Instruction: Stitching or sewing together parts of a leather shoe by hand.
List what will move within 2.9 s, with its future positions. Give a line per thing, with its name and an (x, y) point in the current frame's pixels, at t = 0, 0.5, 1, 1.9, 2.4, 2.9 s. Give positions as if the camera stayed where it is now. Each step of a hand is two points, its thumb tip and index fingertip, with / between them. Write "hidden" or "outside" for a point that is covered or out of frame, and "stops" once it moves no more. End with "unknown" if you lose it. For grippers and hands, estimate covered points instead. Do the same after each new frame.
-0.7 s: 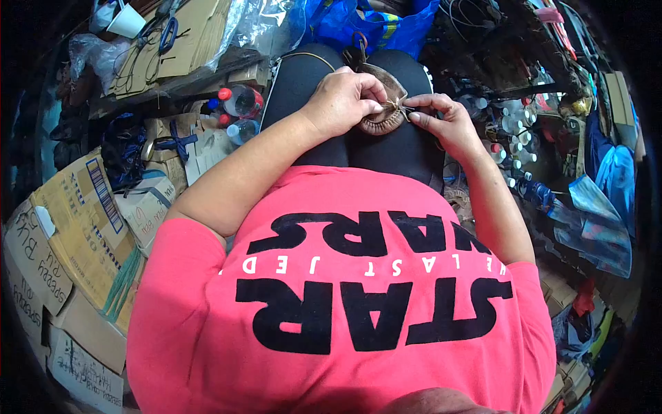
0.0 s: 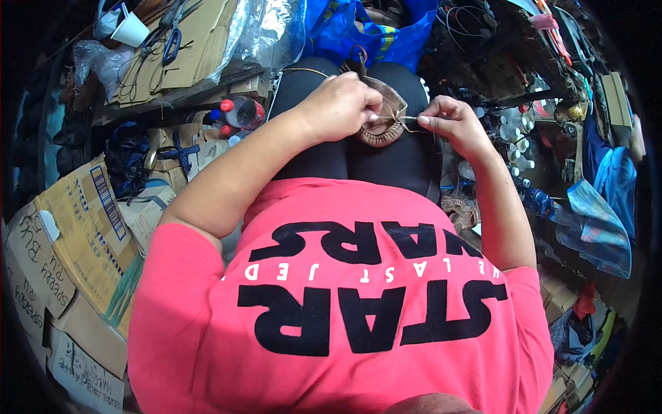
tan stitching cord: (401, 120) (410, 134) (401, 129) (390, 126) (383, 119) (376, 115)
small stitching awl: (422, 120) (449, 115) hidden hidden (519, 178) (421, 126)
left hand: (374, 117)/(373, 113) (381, 130)/(380, 127) (379, 127)/(380, 125) (325, 140)/(322, 135) (153, 82)/(148, 77) (349, 120)/(360, 97)
right hand: (416, 124)/(419, 122) (452, 119)/(453, 119) (418, 132)/(414, 130) (496, 125)/(481, 132) (520, 185)/(518, 182) (422, 136)/(418, 127)

